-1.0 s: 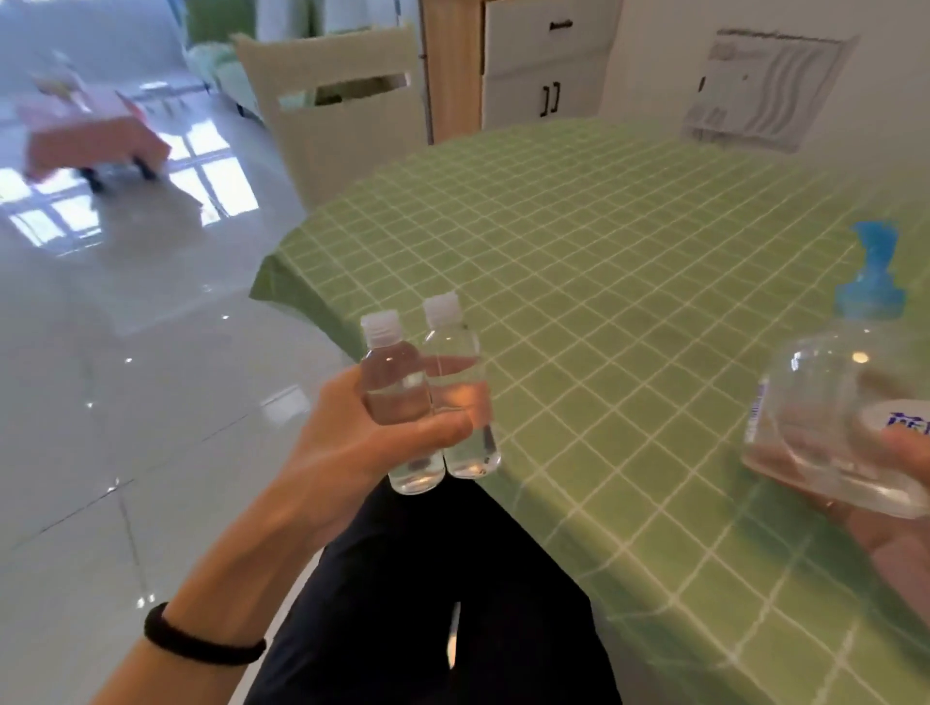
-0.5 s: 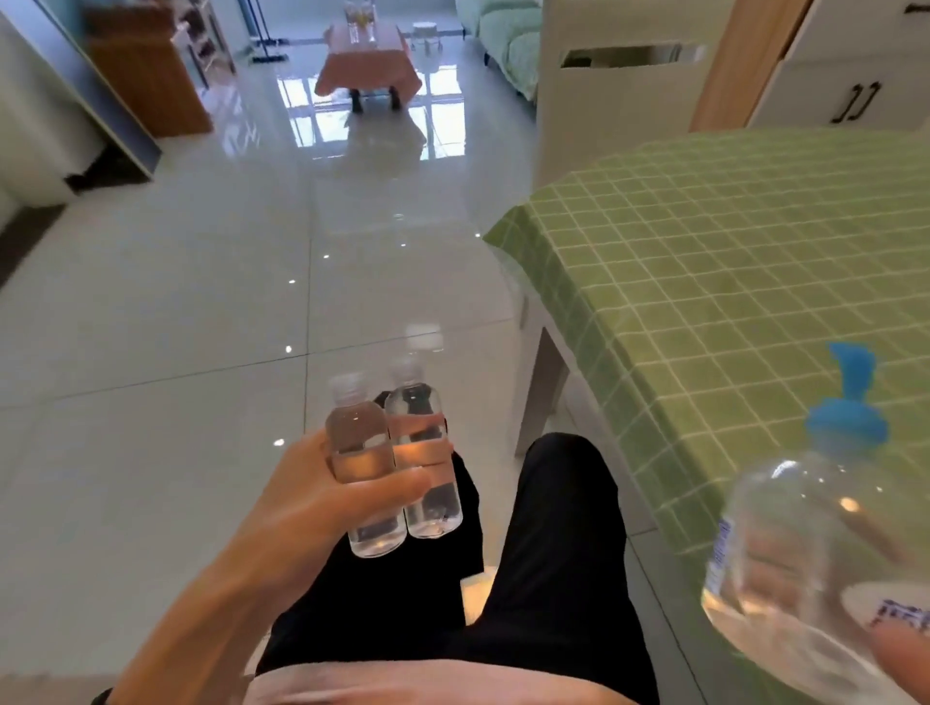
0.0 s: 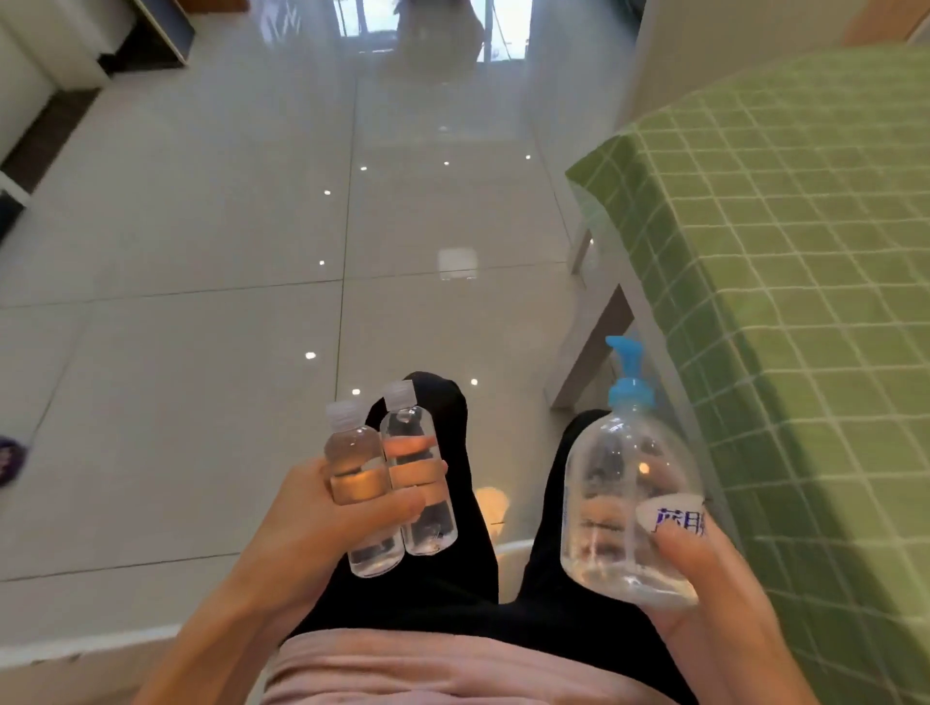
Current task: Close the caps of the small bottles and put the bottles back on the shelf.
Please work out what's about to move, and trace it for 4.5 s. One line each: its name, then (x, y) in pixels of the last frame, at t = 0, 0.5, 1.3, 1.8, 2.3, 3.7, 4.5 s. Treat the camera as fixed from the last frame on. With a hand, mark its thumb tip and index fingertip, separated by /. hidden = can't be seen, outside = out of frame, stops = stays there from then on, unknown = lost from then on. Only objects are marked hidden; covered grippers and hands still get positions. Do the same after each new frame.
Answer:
pair of small clear bottles with white caps: hidden (442, 382) outside outside outside outside outside
clear soap bottle with blue pump: hidden (578, 386) outside outside outside outside outside

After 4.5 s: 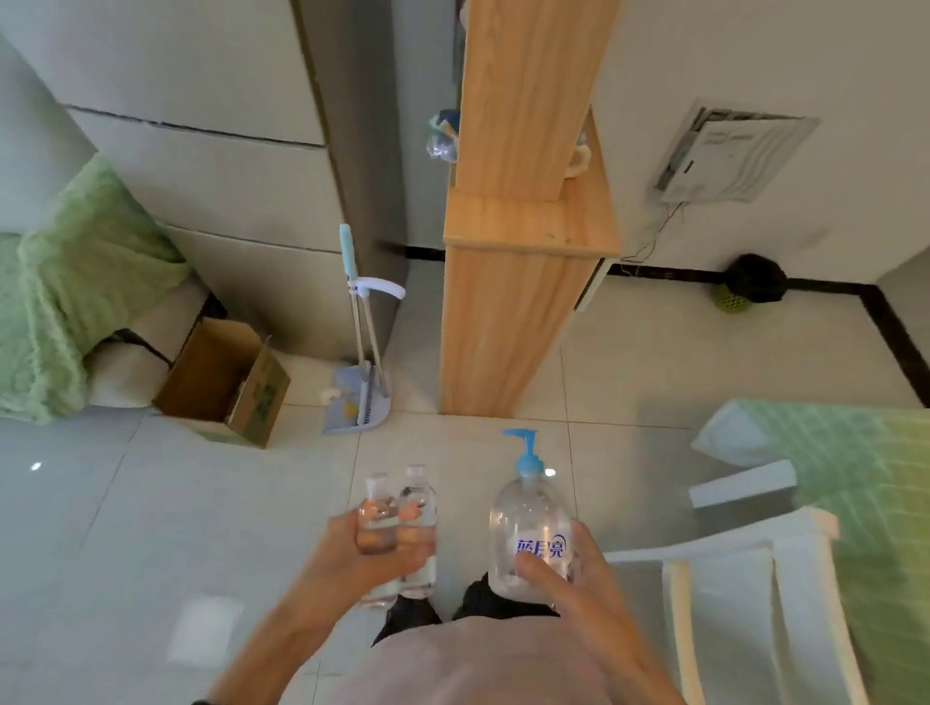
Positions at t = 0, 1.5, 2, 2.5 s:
pair of small clear bottles with white caps: (397, 538) (517, 196) (515, 191) (514, 186)
clear soap bottle with blue pump: (529, 528) (576, 185) stops
left hand: (424, 565)/(421, 529) (525, 213)/(518, 189) unknown
right hand: (506, 556)/(528, 514) (553, 209)/(586, 168) (552, 212)/(587, 168) (562, 206)/(600, 167)

